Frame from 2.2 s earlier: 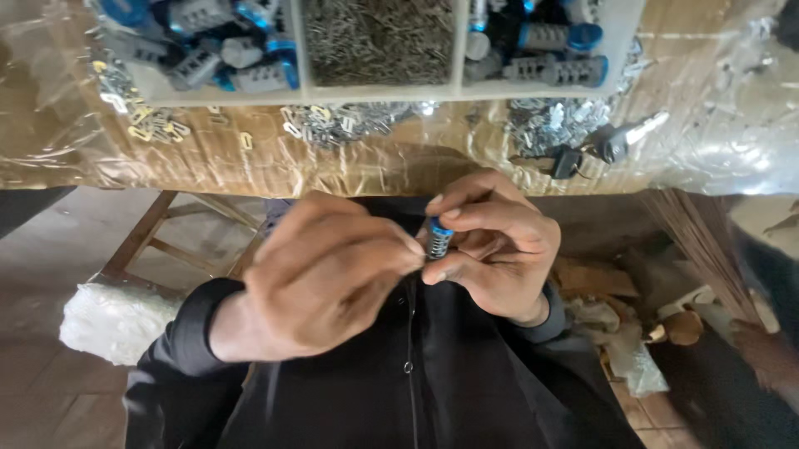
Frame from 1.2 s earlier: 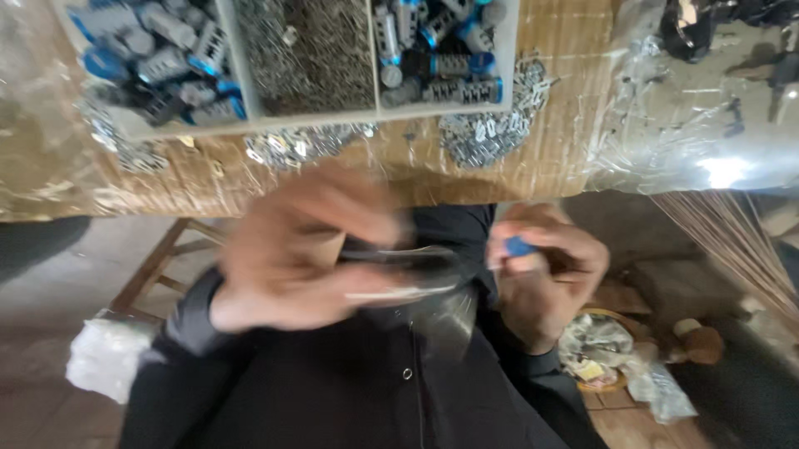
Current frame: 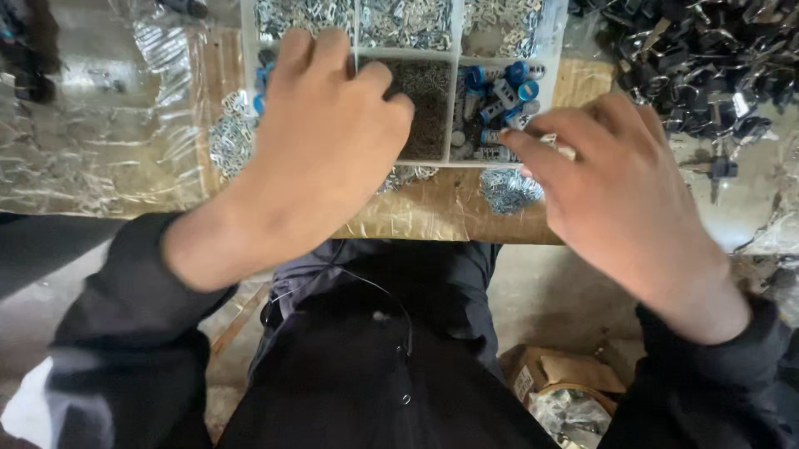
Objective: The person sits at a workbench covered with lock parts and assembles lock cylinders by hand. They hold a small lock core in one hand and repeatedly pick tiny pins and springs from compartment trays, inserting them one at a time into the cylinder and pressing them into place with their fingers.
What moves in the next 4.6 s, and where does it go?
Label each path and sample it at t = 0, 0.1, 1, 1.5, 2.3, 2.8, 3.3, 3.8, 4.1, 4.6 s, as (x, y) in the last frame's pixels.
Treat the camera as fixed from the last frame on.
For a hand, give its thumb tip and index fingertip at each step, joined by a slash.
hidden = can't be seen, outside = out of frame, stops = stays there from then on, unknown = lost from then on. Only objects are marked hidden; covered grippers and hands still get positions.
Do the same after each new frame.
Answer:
grey lock core with blue cap: hidden hidden (456, 90) (460, 103) (461, 108) (464, 98) (458, 111) (482, 71) (471, 91) (460, 118)
left hand: (371, 105)/(372, 96) (383, 96)/(381, 90) (407, 119)/(402, 100) (442, 113)/(431, 96) (455, 114)/(438, 97) (436, 115)/(428, 83) (437, 108)/(416, 109) (429, 98)/(421, 74) (427, 108)/(428, 85) (450, 108)/(433, 89)
right hand: (536, 167)/(513, 140) (538, 167)/(518, 144) (456, 125)/(464, 58) (460, 131)/(473, 83) (462, 129)/(471, 96) (472, 123)/(483, 77) (458, 129)/(472, 102) (478, 108)/(494, 52) (472, 118)/(494, 65) (466, 138)/(476, 100)

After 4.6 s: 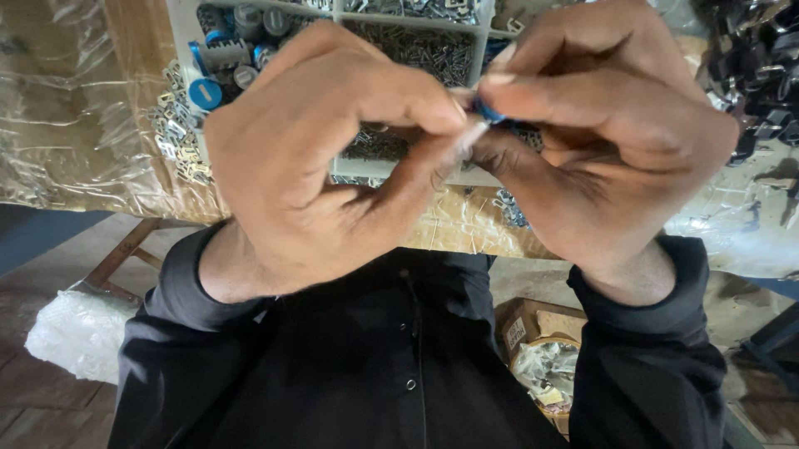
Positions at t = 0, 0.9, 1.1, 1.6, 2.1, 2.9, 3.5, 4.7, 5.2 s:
grey lock core with blue cap: (484, 112) (510, 78) (505, 76) (499, 80) (493, 98) (482, 106) (495, 75) (491, 93) (487, 105)
left hand: (471, 115)/(447, 95) (415, 106)/(423, 88) (402, 107)/(431, 85) (430, 82)/(449, 63) (448, 94)/(419, 66) (457, 117)/(432, 80) (439, 100)/(426, 78) (440, 94)/(423, 64) (455, 103)/(403, 67)
right hand: (490, 138)/(510, 92) (496, 115)/(550, 41) (491, 120)/(544, 46) (489, 121)/(541, 48) (480, 135)/(527, 75) (479, 132)/(508, 90) (485, 117)/(529, 45) (484, 129)/(526, 60) (480, 133)/(508, 86)

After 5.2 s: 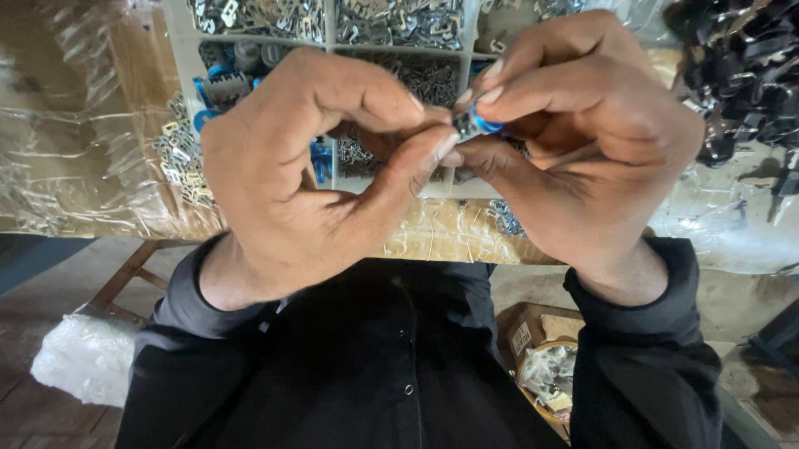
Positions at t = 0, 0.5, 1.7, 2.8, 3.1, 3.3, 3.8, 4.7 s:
grey lock core with blue cap: (476, 122) (483, 88) (543, 296) (611, 288) (518, 316) (440, 302) (399, 295) (450, 305)
left hand: (445, 123)/(394, 93) (397, 109)/(392, 102) (578, 148)/(571, 135) (413, 261)/(432, 257) (338, 252)/(353, 250) (293, 243)/(306, 225) (306, 246)/(309, 224) (423, 305)/(431, 302)
right hand: (471, 148)/(494, 104) (469, 115)/(504, 37) (513, 315)/(558, 298) (583, 299)/(647, 282) (491, 341)/(545, 296) (431, 323)/(444, 285) (393, 313)/(402, 280) (447, 320)/(456, 284)

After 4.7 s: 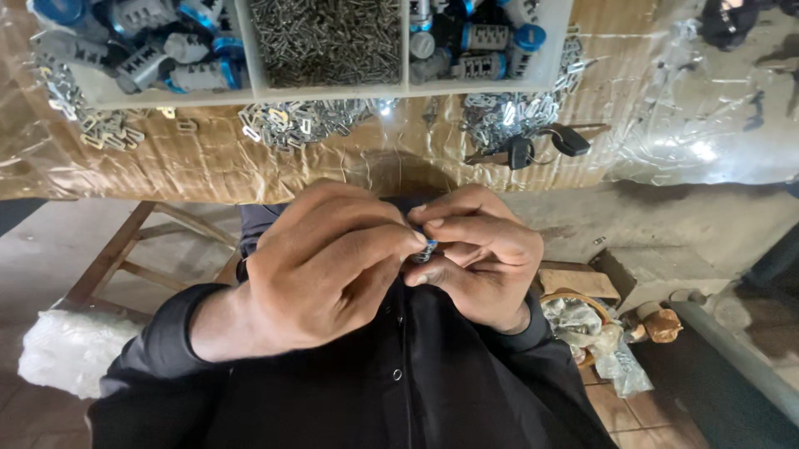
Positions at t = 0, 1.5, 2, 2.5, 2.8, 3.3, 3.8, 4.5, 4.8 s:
grey lock core with blue cap: (424, 248) (384, 259) (413, 242) (489, 257) (491, 261) (428, 247) (427, 259) (452, 248) (451, 249)
left hand: (391, 249)/(396, 241) (261, 221)/(265, 218) (394, 267)/(401, 254) (454, 181)/(458, 127) (403, 208)/(407, 178) (407, 252)/(410, 246) (401, 282)/(412, 260) (369, 199)/(358, 188) (369, 234)/(374, 226)
right hand: (423, 266)/(429, 224) (380, 290)/(384, 239) (407, 274)/(415, 232) (484, 288)/(500, 247) (492, 284)/(501, 246) (421, 267)/(436, 224) (426, 280)/(426, 238) (451, 271)/(466, 222) (446, 272)/(467, 218)

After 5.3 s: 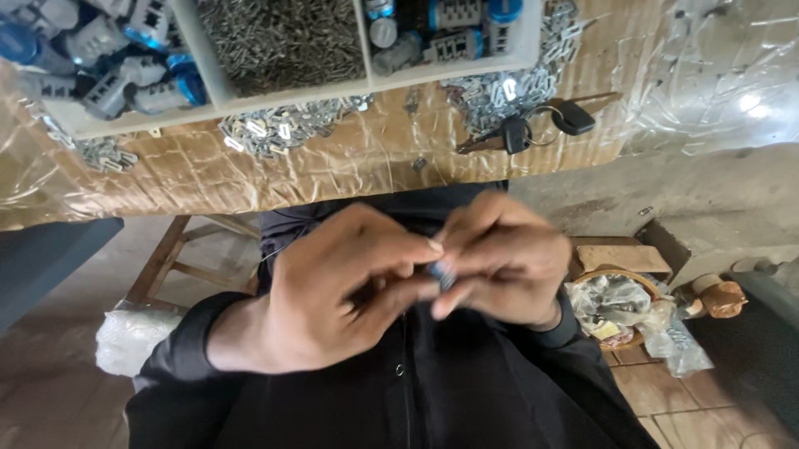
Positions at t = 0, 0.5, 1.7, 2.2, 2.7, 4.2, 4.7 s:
grey lock core with blue cap: (441, 273) (416, 242) (423, 250) (384, 232) (364, 234) (378, 234) hidden
pair of black-headed keys on a ring: (543, 126) (543, 126) (543, 126) (543, 126) (543, 126) (361, 213) (441, 225)
left hand: (425, 279)/(427, 238) (387, 260)/(388, 249) (232, 194)/(238, 194) (224, 242)/(210, 247) (347, 257)/(335, 246) (340, 243)/(326, 225) (411, 249)/(409, 235)
right hand: (444, 302)/(448, 261) (414, 278)/(427, 221) (419, 273)/(422, 228) (390, 264)/(391, 196) (361, 259)/(362, 210) (386, 240)/(391, 209) (465, 224)/(474, 193)

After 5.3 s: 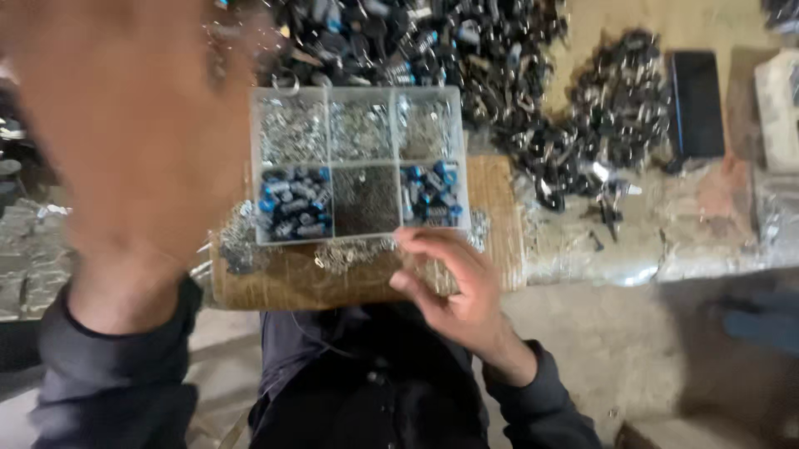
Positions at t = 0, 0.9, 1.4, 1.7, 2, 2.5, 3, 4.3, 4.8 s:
grey lock core with blue cap: hidden hidden (406, 195) (412, 190) (410, 190) (410, 202) (403, 212) (401, 201) (401, 202)
left hand: (263, 128)/(233, 74) (362, 215)/(360, 207) (372, 212)/(374, 192) (368, 211)/(372, 194) (378, 212)/(369, 199) (389, 199)/(378, 191) (385, 207)/(367, 206) (379, 202)/(358, 199) (382, 200)/(360, 199)
right hand: (399, 274)/(407, 240) (442, 211)/(424, 184) (419, 196)/(408, 182) (417, 196)/(414, 172) (408, 214)/(416, 179) (407, 217)/(414, 192) (408, 222)/(412, 199) (403, 214)/(406, 192) (404, 212)/(407, 188)

